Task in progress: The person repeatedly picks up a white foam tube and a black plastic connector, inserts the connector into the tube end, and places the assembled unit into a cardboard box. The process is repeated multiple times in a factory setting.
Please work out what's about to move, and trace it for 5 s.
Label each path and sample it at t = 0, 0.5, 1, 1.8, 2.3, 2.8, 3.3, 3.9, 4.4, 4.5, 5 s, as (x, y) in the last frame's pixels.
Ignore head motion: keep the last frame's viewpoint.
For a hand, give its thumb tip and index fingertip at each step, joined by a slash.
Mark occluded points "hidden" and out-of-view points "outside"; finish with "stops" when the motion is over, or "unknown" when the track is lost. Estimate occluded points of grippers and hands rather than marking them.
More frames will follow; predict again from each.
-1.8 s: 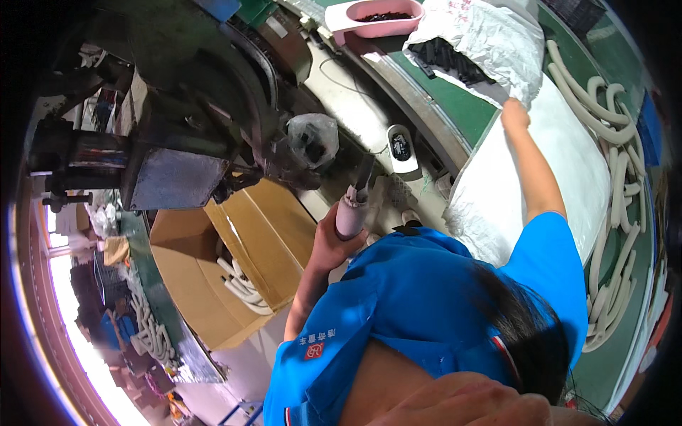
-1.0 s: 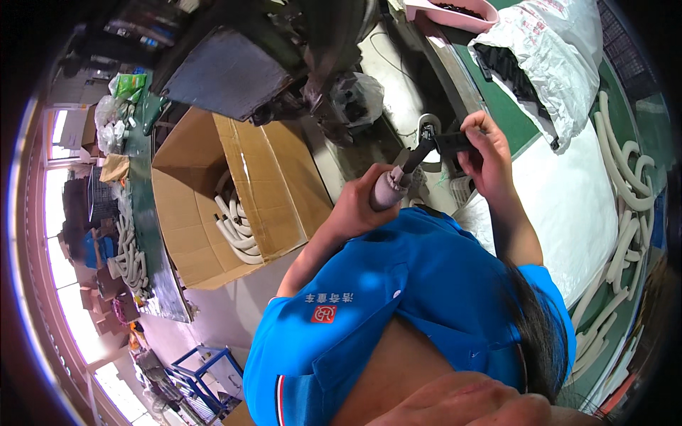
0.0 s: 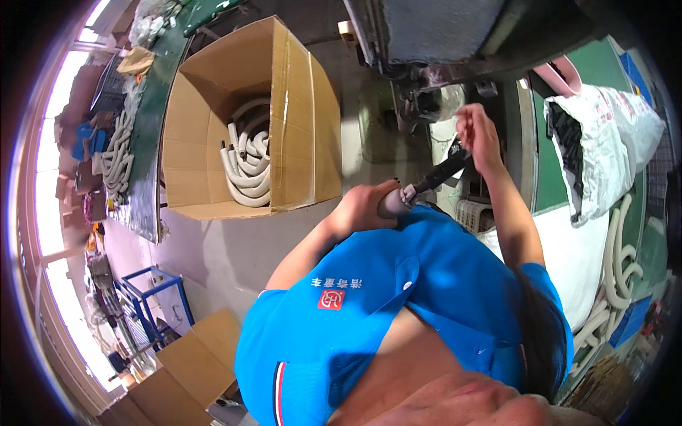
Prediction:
curved white foam-covered tube: (393, 203) (353, 205) (378, 130) (367, 126) (377, 126) (379, 125) (346, 162) (334, 193) (339, 215) (345, 215) (351, 206)
black plastic connector: (448, 168) (386, 152) (424, 101) (422, 102) (424, 107) (428, 105) (408, 147) (387, 164) (380, 175) (389, 174) (394, 165)
left hand: (394, 221)/(400, 195) (367, 214)/(359, 198) (385, 148)/(381, 119) (378, 138)/(378, 123) (386, 138)/(383, 122) (386, 138)/(385, 124) (346, 180)/(352, 160) (338, 212)/(343, 189) (349, 232)/(345, 211) (355, 231)/(351, 211) (360, 224)/(355, 205)
right hand: (472, 108)/(456, 117) (423, 94)/(423, 90) (455, 68)/(451, 64) (448, 63)/(443, 60) (430, 75)/(435, 70) (425, 88)/(432, 81) (437, 93)/(435, 91) (424, 70)/(426, 68) (430, 97)/(429, 94) (426, 103)/(425, 100) (435, 91)/(436, 83)

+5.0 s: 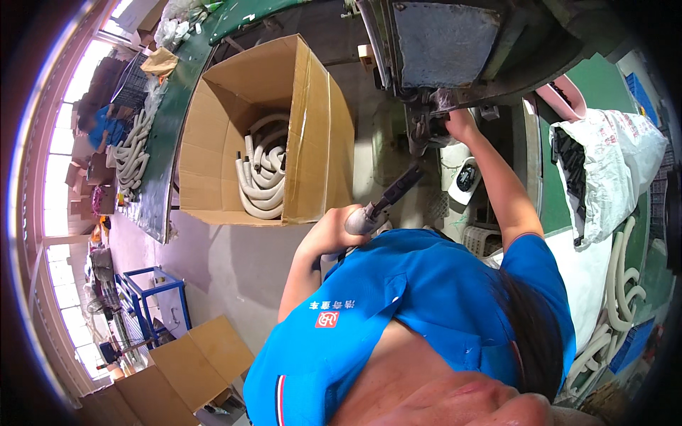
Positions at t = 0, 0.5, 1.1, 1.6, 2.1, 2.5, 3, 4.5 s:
curved white foam-covered tube: (359, 222) (360, 210) (335, 189) (386, 224) (407, 197) (414, 208) (407, 211) (193, 236)
black plastic connector: (403, 184) (413, 177) (426, 226) (433, 227) (445, 171) (454, 189) (433, 173) (130, 233)
left hand: (367, 240)/(363, 221) (368, 229)/(367, 210) (393, 224)/(390, 210) (388, 236)/(396, 209) (410, 208)/(404, 184) (417, 213)/(421, 187) (421, 231)/(401, 184) (166, 249)/(144, 223)
right hand: (445, 116)/(446, 108) (435, 108)/(433, 113) (428, 208)/(430, 209) (431, 205)/(430, 197) (420, 222)/(425, 195) (421, 224)/(429, 203) (412, 223)/(434, 189) (406, 189)/(398, 188)

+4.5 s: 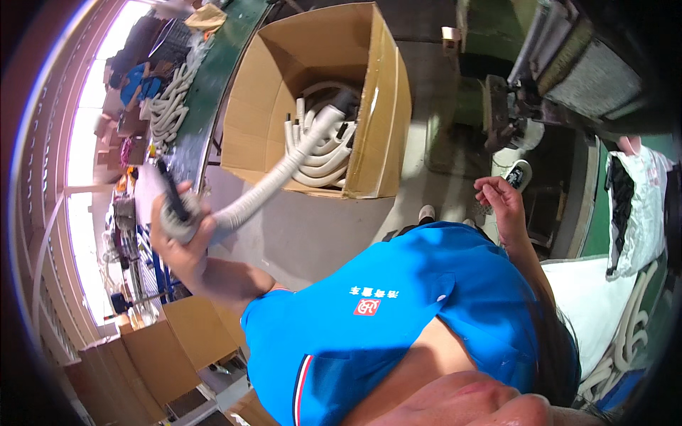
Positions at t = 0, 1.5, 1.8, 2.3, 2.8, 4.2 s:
curved white foam-covered tube: hidden (545, 400) (602, 317) (547, 223) (529, 194) (460, 137)
black plastic connector: hidden hidden hidden hidden (604, 201) (514, 120)
left hand: (218, 213)/(190, 178) (516, 237)/(529, 229) (580, 312)/(597, 325) (512, 255)/(529, 219) (511, 221)/(511, 197) (450, 163)/(446, 146)
right hand: (487, 187)/(477, 183) (553, 393)/(554, 396) (568, 373)/(582, 349) (610, 228)/(614, 219) (612, 214)/(608, 205) (521, 114)/(524, 101)

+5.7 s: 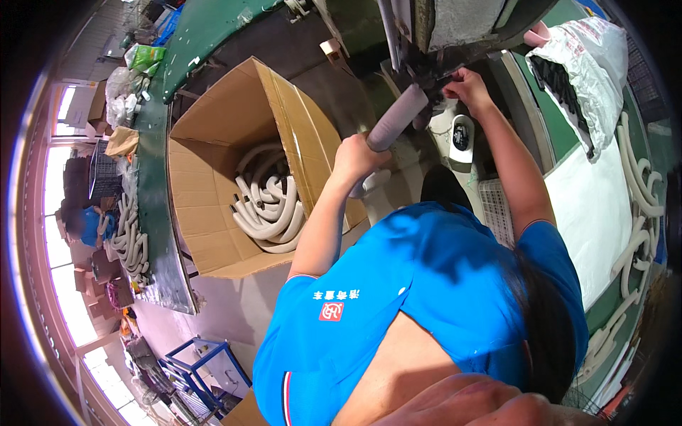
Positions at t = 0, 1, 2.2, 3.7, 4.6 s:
curved white foam-covered tube: (392, 124) (423, 214) (494, 158) (525, 153) (481, 163)
black plastic connector: (436, 84) (486, 199) hidden hidden hidden
left hand: (385, 157)/(374, 145) (409, 232)/(406, 207) (485, 173)/(469, 109) (526, 179)/(522, 126) (491, 178)/(475, 146)
right hand: (442, 85)/(445, 83) (483, 157)/(465, 182) (468, 211)/(456, 187) (531, 157)/(550, 130) (529, 78)/(533, 80)

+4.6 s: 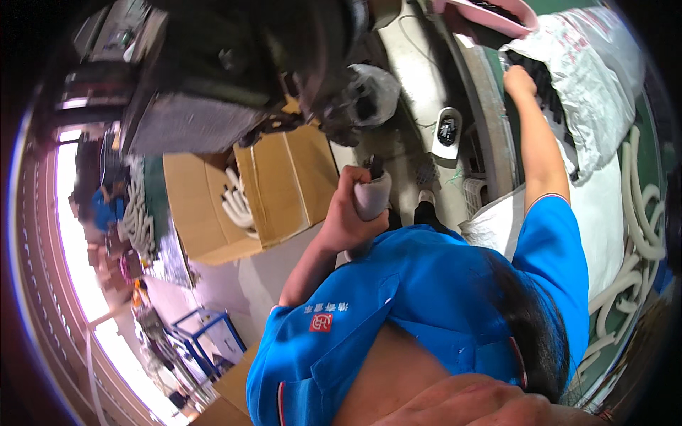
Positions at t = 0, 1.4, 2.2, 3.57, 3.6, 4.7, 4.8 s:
curved white foam-covered tube: (371, 199) (359, 218) (348, 242) (298, 142) (299, 142) (311, 142) (310, 141)
black plastic connector: hidden (384, 174) (381, 216) (355, 112) stops
left hand: (384, 214)/(366, 182) (360, 249)/(351, 194) (328, 249)/(321, 241) (280, 163)/(275, 152) (280, 164)/(275, 153) (292, 164)/(292, 152) (293, 163)/(292, 152)
right hand: (507, 73)/(515, 75) (386, 162)/(385, 152) (374, 185)/(390, 200) (353, 88)/(359, 87) (352, 88)/(358, 86) (355, 87)/(367, 97) (356, 86)/(366, 96)

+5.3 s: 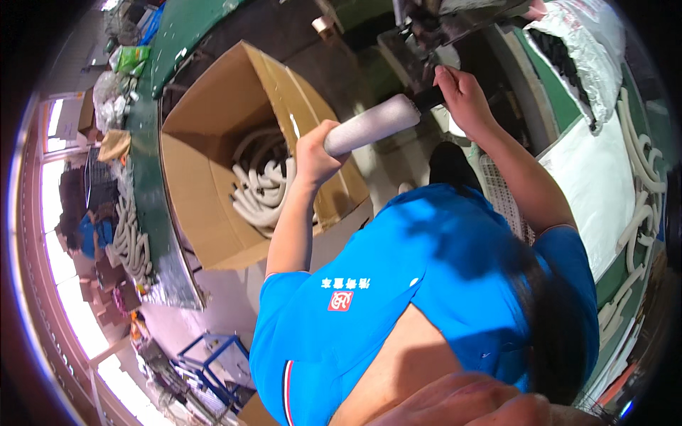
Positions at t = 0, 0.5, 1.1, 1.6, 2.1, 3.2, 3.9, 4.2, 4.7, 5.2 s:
curved white foam-covered tube: (365, 128) (221, 230) hidden hidden hidden hidden hidden hidden hidden hidden
black plastic connector: (429, 99) (263, 108) hidden hidden hidden hidden hidden hidden hidden hidden
curved white foam-covered tube: (642, 216) (642, 216) (642, 216) (641, 208) (603, 104) (540, 130) (486, 145) (462, 154) (392, 114) (400, 137)
black plastic connector: hidden hidden hidden hidden hidden (602, 110) (522, 109) (496, 125) (421, 84) (426, 107)
left hand: (346, 149)/(342, 132) (226, 220)/(209, 217) (392, 163)/(394, 143) (491, 162)/(499, 148) (612, 104)/(598, 75) (489, 169)/(484, 141) (445, 180)/(439, 158) (429, 185)/(421, 166) (385, 144)/(374, 127) (393, 172)/(383, 157)
right hand: (435, 72)/(437, 89) (358, 94)/(349, 93) (592, 189)/(597, 191) (618, 219)/(623, 226) (562, 206)/(564, 190) (600, 113)/(603, 114) (541, 105)/(532, 106) (507, 110)/(501, 122) (442, 48)/(437, 67) (412, 61)/(408, 54)

